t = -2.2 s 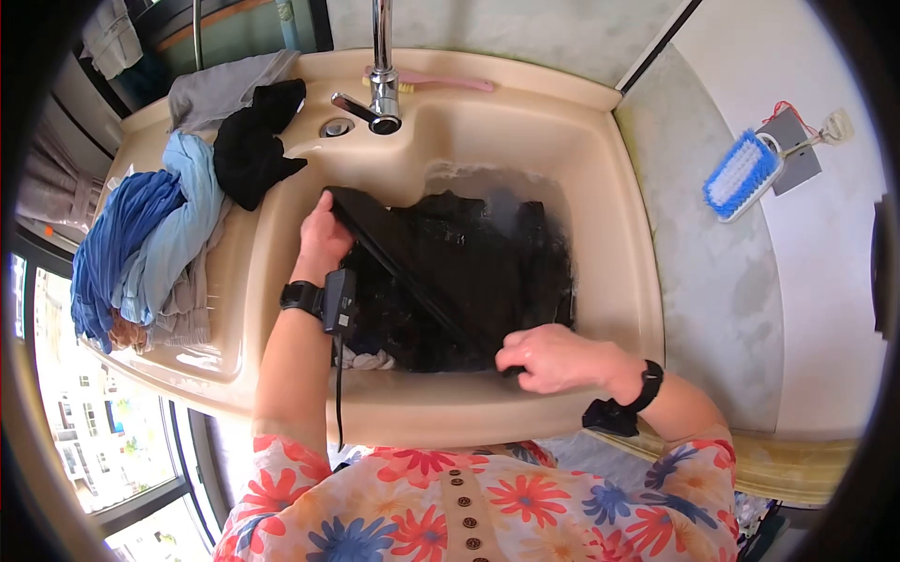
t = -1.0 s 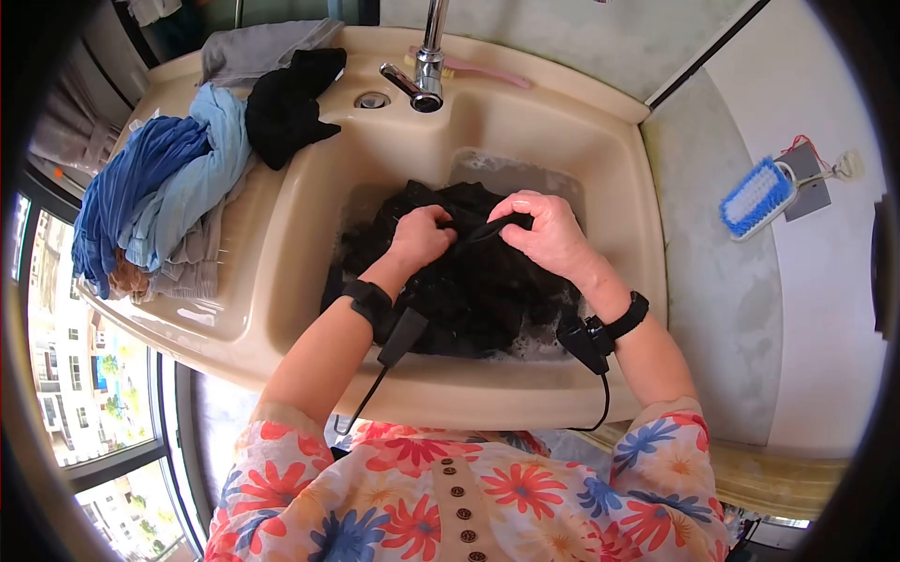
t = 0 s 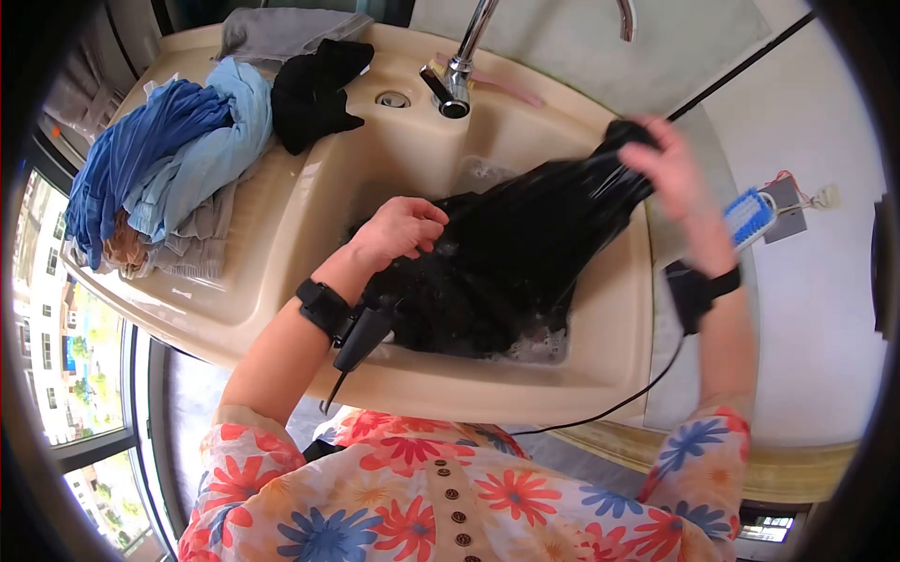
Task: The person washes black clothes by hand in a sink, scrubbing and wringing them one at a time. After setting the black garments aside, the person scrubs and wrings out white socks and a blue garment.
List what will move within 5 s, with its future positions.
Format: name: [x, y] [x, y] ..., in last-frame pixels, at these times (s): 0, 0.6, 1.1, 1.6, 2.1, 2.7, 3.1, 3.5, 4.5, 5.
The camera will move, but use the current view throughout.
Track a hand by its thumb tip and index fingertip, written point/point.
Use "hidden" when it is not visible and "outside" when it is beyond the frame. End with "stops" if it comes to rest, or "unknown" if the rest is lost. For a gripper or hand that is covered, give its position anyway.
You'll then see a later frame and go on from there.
black trousers: [527, 232] [681, 119] [506, 239] [504, 243] [588, 191] [526, 218] [551, 204] [645, 167] [488, 277] [522, 255]
left hand: [443, 232]/[445, 226] [462, 207]/[467, 197] [508, 278]/[513, 233] [504, 269]/[486, 259] [568, 244]/[568, 200] [457, 245]/[457, 213] [525, 229]/[529, 168] [564, 257]/[587, 240] [512, 275]/[513, 255] [555, 222]/[543, 175]

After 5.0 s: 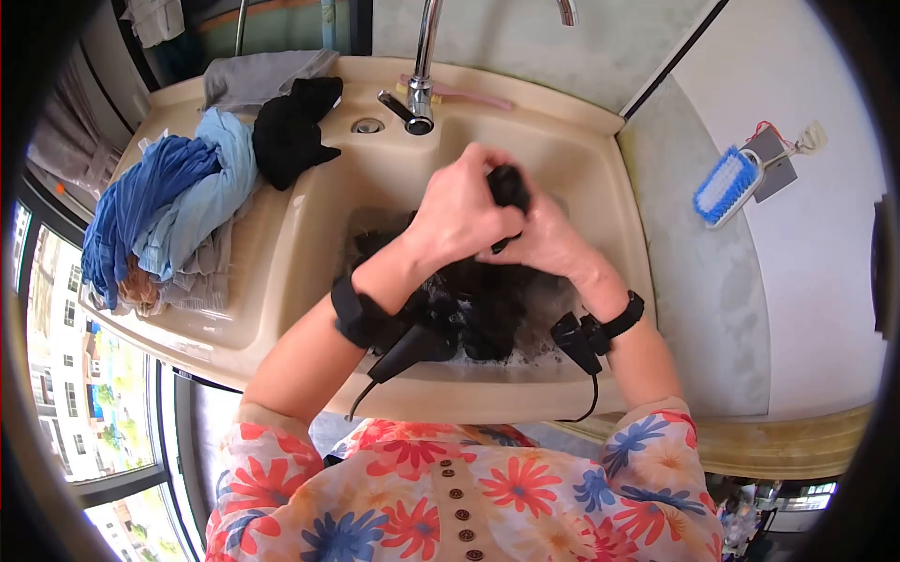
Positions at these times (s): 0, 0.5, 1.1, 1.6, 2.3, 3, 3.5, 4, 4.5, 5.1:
black trousers: [485, 253] [498, 214] [512, 192] [505, 309] [476, 257] [526, 233] [469, 271] [483, 248] [486, 274] [440, 267]
left hand: [509, 215]/[495, 173] [500, 177]/[501, 128] [411, 177]/[422, 173] [400, 218]/[467, 229] [424, 227]/[462, 216] [458, 222]/[505, 226] [498, 294]/[466, 285] [436, 242]/[467, 249] [441, 237]/[497, 249] [445, 324]/[425, 304]
right hand: [483, 255]/[496, 155] [505, 205]/[507, 156] [550, 124]/[552, 85] [484, 320]/[476, 289] [493, 246]/[483, 234] [522, 213]/[510, 203] [465, 249]/[475, 217] [547, 182]/[503, 194] [524, 188]/[501, 181] [449, 242]/[452, 221]

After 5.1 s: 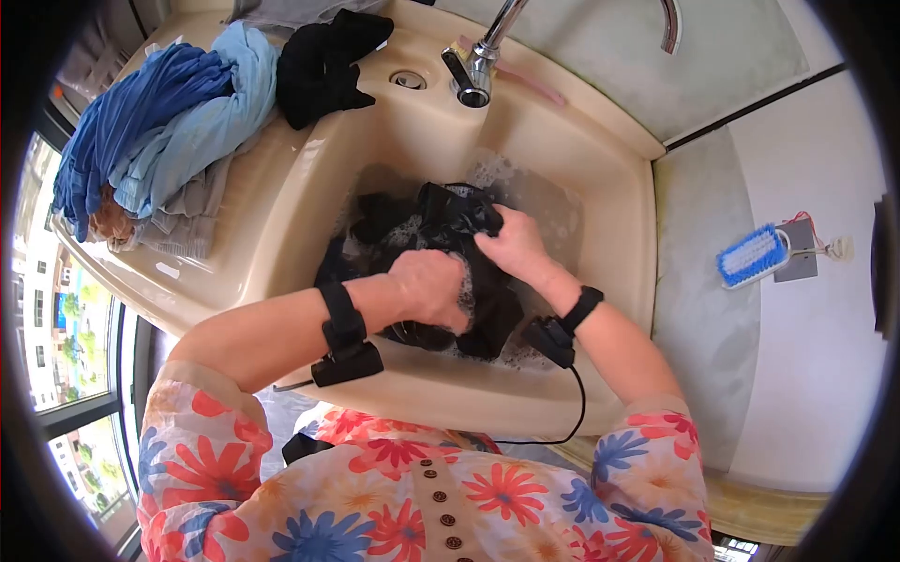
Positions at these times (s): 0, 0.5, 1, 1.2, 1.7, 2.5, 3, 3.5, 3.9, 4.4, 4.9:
black trousers: [464, 260] [358, 103] [354, 48] [360, 43] [340, 37] stops
black trousers: [408, 246] [408, 246] [408, 246] [408, 246] [538, 237] [524, 231] [518, 219] [513, 224] [520, 218] [525, 231] [560, 247]
left hand: [457, 325]/[437, 296] [333, 169]/[322, 108] [343, 22]/[353, 12] [347, 9]/outside [383, 26]/[388, 8] [472, 233]/[472, 230] [433, 225]/[433, 176] [431, 237]/[443, 227] [431, 235]/[434, 206] [420, 262]/[415, 232] [455, 230]/[450, 227]
right hand: [476, 233]/[483, 210] [384, 86]/[404, 48] [479, 264]/[470, 242] [514, 296]/[514, 262] [555, 247]/[554, 232] [505, 225]/[505, 223] [531, 246]/[543, 220] [520, 258]/[513, 247] [521, 271]/[534, 235] [569, 238]/[565, 228] [614, 225]/[611, 207]

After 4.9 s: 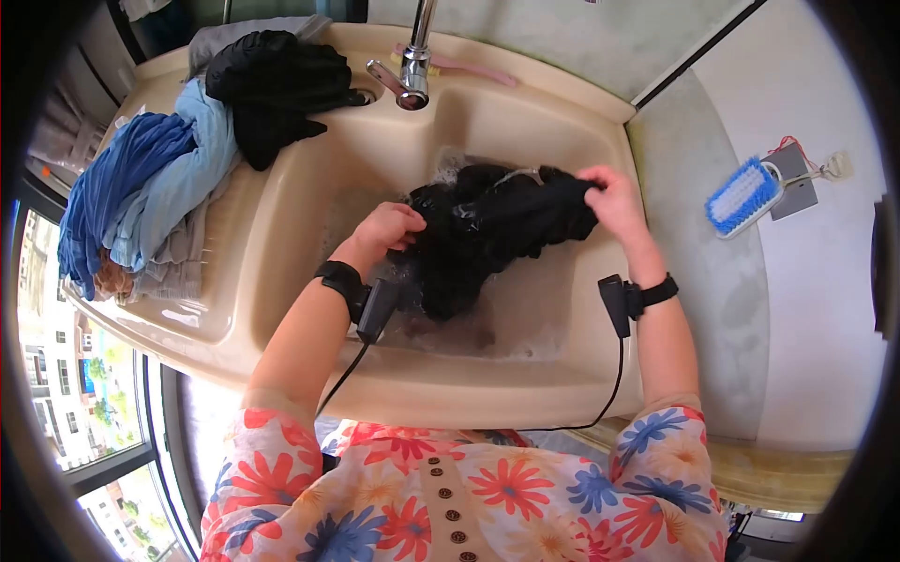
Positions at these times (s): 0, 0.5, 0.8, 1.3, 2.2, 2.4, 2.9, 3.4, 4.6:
black trousers: [485, 225] [457, 245] [484, 238] [528, 221] [465, 260] [458, 251] [445, 240] [435, 246] [429, 252]
left hand: [424, 232]/[421, 230] [469, 220]/[474, 206] [443, 265]/[452, 218] [409, 207]/[388, 167] [444, 261]/[437, 235] [417, 213]/[427, 215] [392, 188]/[413, 191] [422, 224]/[431, 217] [396, 234]/[393, 215]
right hand: [583, 194]/[577, 177] [483, 232]/[484, 210] [522, 209]/[519, 197] [669, 171]/[667, 162] [443, 177]/[445, 173] [474, 189]/[472, 185] [433, 274]/[437, 277] [444, 232]/[438, 222] [430, 260]/[444, 253]

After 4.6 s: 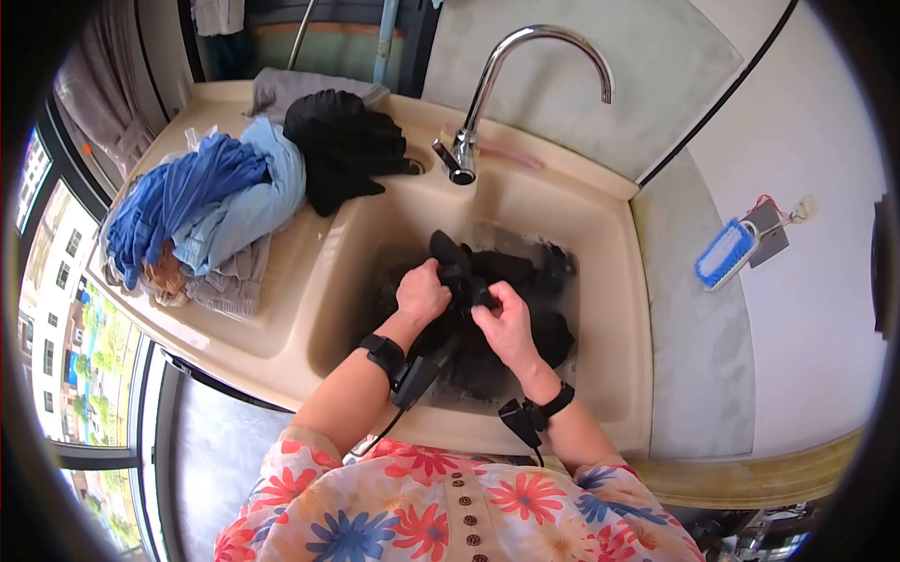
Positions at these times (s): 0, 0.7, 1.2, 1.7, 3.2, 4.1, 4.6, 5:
black trousers: [471, 302] [474, 302] [473, 305] [469, 308] [492, 305] [489, 297] [489, 300] [506, 327]
left hand: [441, 287]/[438, 272] [463, 296]/[455, 279] [480, 324]/[467, 289] [448, 294]/[442, 280] [450, 323]/[429, 315] [391, 266]/[401, 266] [367, 200]/[378, 186] [495, 281]/[516, 269]
right hand: [473, 308]/[485, 304] [489, 303]/[493, 281] [511, 318]/[508, 304] [492, 301]/[501, 287] [550, 309]/[558, 302] [565, 310]/[562, 304] [568, 359]/[547, 353] [529, 306]/[513, 279]

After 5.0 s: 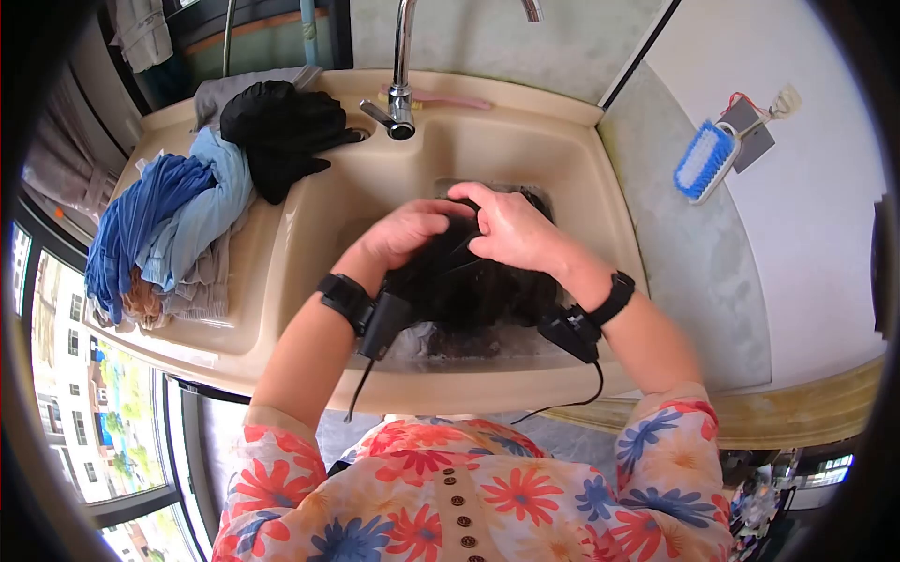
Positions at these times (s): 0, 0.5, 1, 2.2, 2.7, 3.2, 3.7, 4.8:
black trousers: [464, 274] [466, 263] [465, 255] [613, 133] [476, 272] [479, 271] [480, 260] [517, 217]
left hand: [443, 227]/[467, 211] [439, 272]/[434, 257] [459, 255]/[461, 255] [381, 242]/[389, 235] [474, 282]/[477, 244] [465, 301]/[469, 272] [478, 289]/[477, 243] [468, 297]/[479, 295]
right hand: [480, 246]/[458, 221] [486, 242]/[489, 223] [468, 288]/[476, 258] unknown

